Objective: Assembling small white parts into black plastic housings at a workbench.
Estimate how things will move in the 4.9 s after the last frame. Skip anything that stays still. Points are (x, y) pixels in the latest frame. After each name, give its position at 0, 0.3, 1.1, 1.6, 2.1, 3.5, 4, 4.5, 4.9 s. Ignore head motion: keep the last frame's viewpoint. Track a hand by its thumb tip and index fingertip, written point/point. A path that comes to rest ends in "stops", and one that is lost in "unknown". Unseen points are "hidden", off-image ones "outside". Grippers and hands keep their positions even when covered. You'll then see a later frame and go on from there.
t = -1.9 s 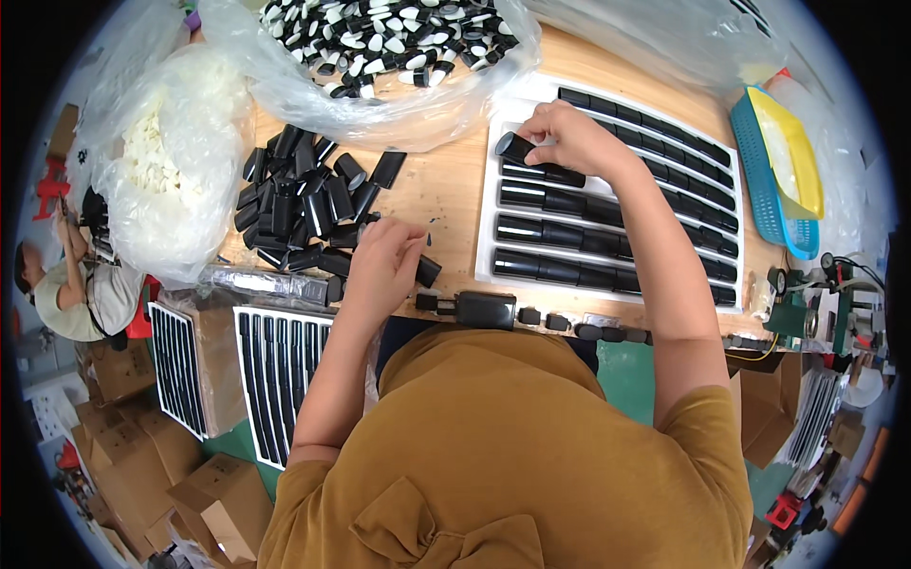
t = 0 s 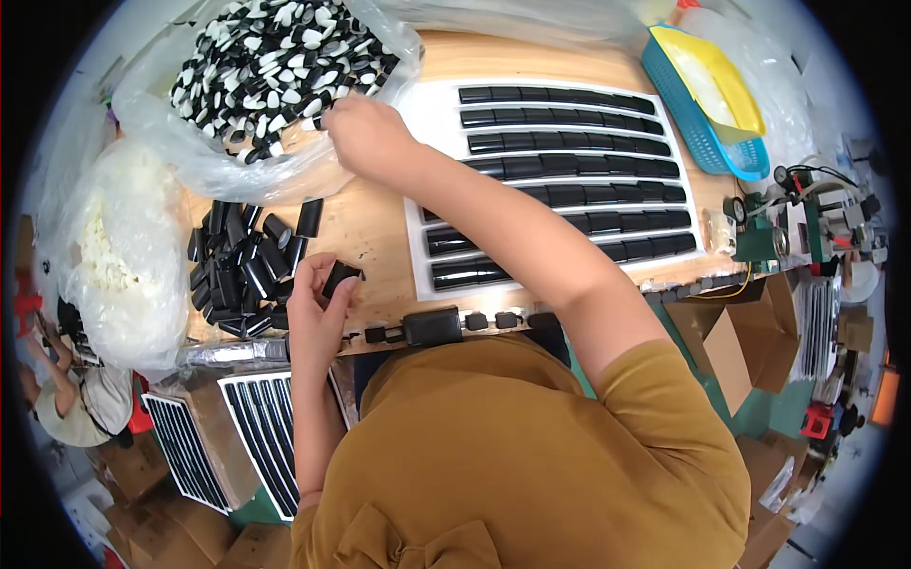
glossy black plastic housing: (342, 280) (328, 291) (310, 276) (323, 270) (343, 287) (394, 284) (397, 277) (372, 337) (379, 347)
white-tipped insert with black base: hidden hidden (354, 93) (357, 255) (369, 283) hidden hidden hidden hidden
left hand: (351, 281)/(341, 265) (334, 289)/(323, 262) (305, 284)/(291, 264) (310, 280)/(305, 265) (339, 295)/(323, 275) (363, 304)/(357, 272) (363, 303)/(354, 276) (278, 257)/(352, 237) (283, 259)/(359, 245)
right hand: (345, 129)/(344, 127) (341, 138)/(343, 134) (348, 106)/(352, 92) (376, 255)/(376, 240) (378, 294)/(373, 270) (401, 289)/(391, 276) (402, 285)/(391, 271) (372, 341)/(366, 334) (373, 362)/(369, 341)

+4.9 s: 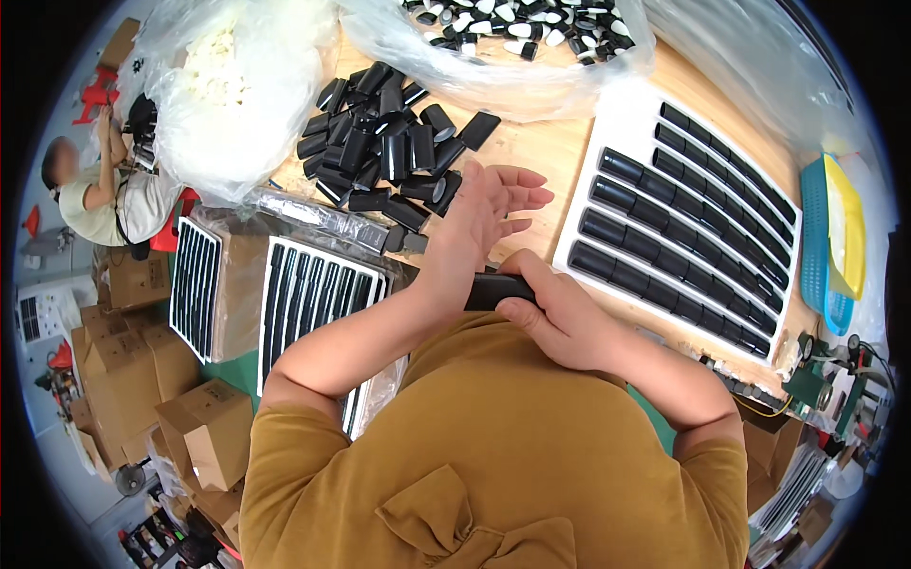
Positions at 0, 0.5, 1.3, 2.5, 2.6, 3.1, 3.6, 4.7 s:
glossy black plastic housing: (498, 292) (508, 188) (447, 196) stops
white-tipped insert with black base: hidden hidden hidden (541, 143) (544, 147) (569, 149) (569, 138) (581, 145)
left hand: (468, 156)/(541, 187) (484, 187)/(482, 169) (446, 70)/(446, 61) (528, 137)/(532, 120) (531, 143)/(535, 127) (558, 154)/(560, 137) (559, 144)/(560, 130) (566, 151)/(568, 131)
right hand: (502, 306)/(503, 283) (522, 195)/(522, 178) (602, 33)/(607, 33) (661, 175)/(674, 163) (662, 176)/(674, 164) (684, 173)/(701, 183) (661, 176)/(687, 171) (639, 164)/(655, 145)

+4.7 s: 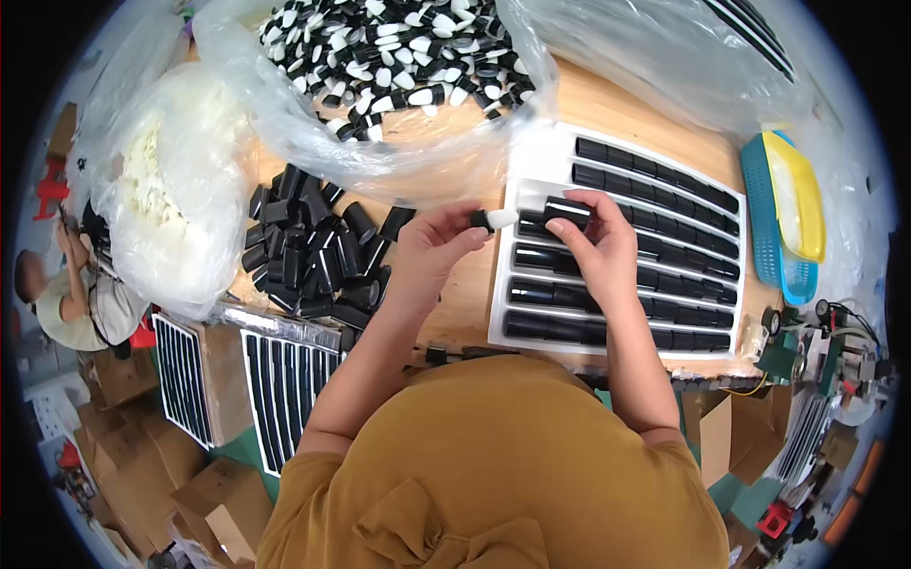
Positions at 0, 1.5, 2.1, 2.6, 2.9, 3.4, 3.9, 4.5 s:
glossy black plastic housing: (567, 212) (487, 272) (541, 193) stops
white-tipped insert with black base: hidden hidden hidden hidden (433, 98) (486, 183) (515, 219) (510, 244)
glossy black plastic housing: hidden (615, 212) (615, 212) (615, 212) (615, 212) (612, 212) (584, 213) (543, 247)
left hand: (479, 232)/(480, 207) (457, 192)/(475, 182) (395, 133)/(398, 129) (434, 102)/(427, 88) (445, 105)/(430, 95) (491, 201)/(482, 182) (508, 232)/(515, 200) (513, 256)/(524, 228)
right hand: (555, 221)/(569, 195) (494, 284)/(486, 266) (547, 199)/(557, 186) (638, 202)/(645, 191) (630, 212)/(642, 209) (607, 219)/(637, 203) (584, 218)/(584, 196) (543, 263)/(539, 237)

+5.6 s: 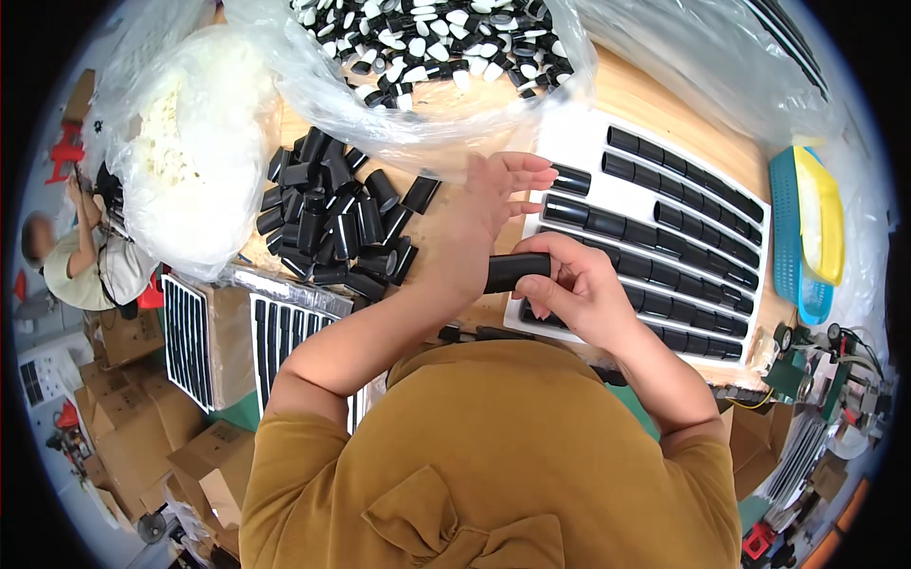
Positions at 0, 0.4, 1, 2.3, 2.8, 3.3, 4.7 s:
glossy black plastic housing: (518, 270) (538, 211) (614, 193) stops
white-tipped insert with black base: hidden hidden (395, 81) (549, 188) (556, 213) hidden hidden
glossy black plastic housing: (669, 215) (669, 215) hidden (671, 212) (600, 219) (589, 233) (646, 204)
left hand: (468, 149)/(545, 168) (470, 105)/(471, 95) (406, 88)/(391, 68) (539, 196)/(545, 176) (552, 226)/(559, 199) (552, 235)/(561, 214) (455, 88)/(445, 85)
right hand: (522, 283)/(513, 261) (549, 228)/(548, 203) (621, 198)/(637, 193) (659, 218)/(680, 204) (603, 227)/(602, 200) (595, 241)/(588, 220) (654, 209)/(666, 206)

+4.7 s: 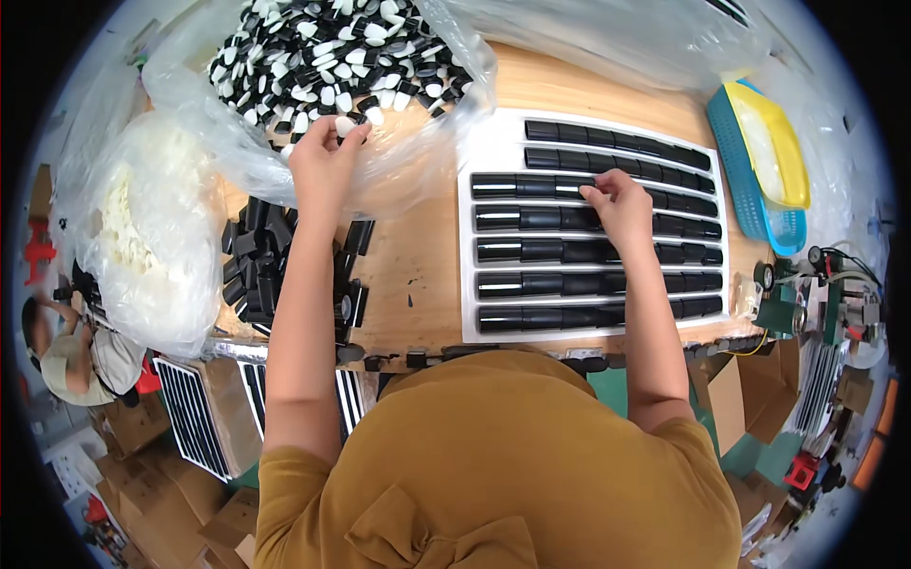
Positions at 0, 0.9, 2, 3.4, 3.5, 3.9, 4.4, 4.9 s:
white-tipped insert with black base: (342, 129) (467, 208) (474, 239) hidden hidden hidden hidden hidden
glossy black plastic housing: hidden (632, 193) (502, 240) (461, 300) (464, 304) (599, 182) (610, 187) (610, 191)
left hand: (364, 128)/(355, 126) (471, 226)/(469, 201) (479, 259)/(476, 230) (408, 172)/(482, 187) (423, 175)/(488, 194) (344, 124)/(345, 109) (360, 128)/(355, 112) (374, 114)/(366, 101)
right hand: (590, 188)/(603, 182) (623, 196)/(647, 186) (516, 249)/(511, 219) (474, 315)/(466, 298) (476, 317)/(467, 298) (596, 192)/(607, 175) (619, 186)/(628, 185) (671, 199)/(687, 201)

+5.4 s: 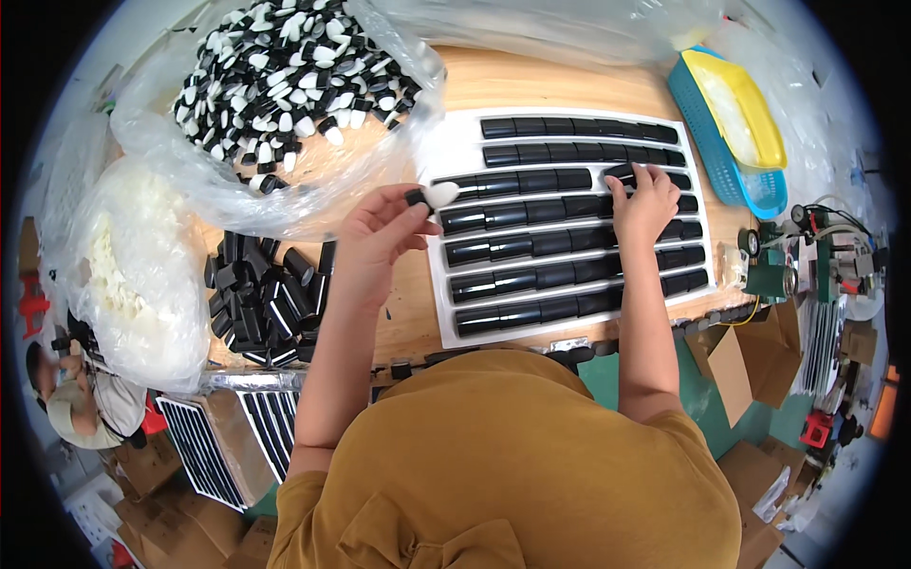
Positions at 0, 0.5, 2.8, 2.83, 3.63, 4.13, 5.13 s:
white-tipped insert with black base: (433, 196) (456, 228) hidden hidden hidden hidden hidden
glossy black plastic housing: (618, 176) (489, 222) (628, 177) (622, 177) (607, 178) hidden hidden
white-tipped insert with black base: hidden hidden (284, 166) (284, 166) (317, 161) (466, 218) (468, 245)
glossy black plastic housing: hidden (635, 181) hidden hidden (644, 181) (619, 189) (485, 242)
left hand: (419, 209)/(419, 190) (452, 242)/(454, 214) (294, 173)/(275, 163) (296, 175)/(275, 163) (292, 161)/(307, 148) (452, 230)/(452, 203) (466, 259)/(467, 225)
right hand: (615, 178)/(636, 165) (506, 224)/(500, 202) (630, 178)/(646, 178) (626, 179)/(642, 178) (644, 178)/(671, 179) (610, 171)/(621, 158) (515, 238)/(506, 215)

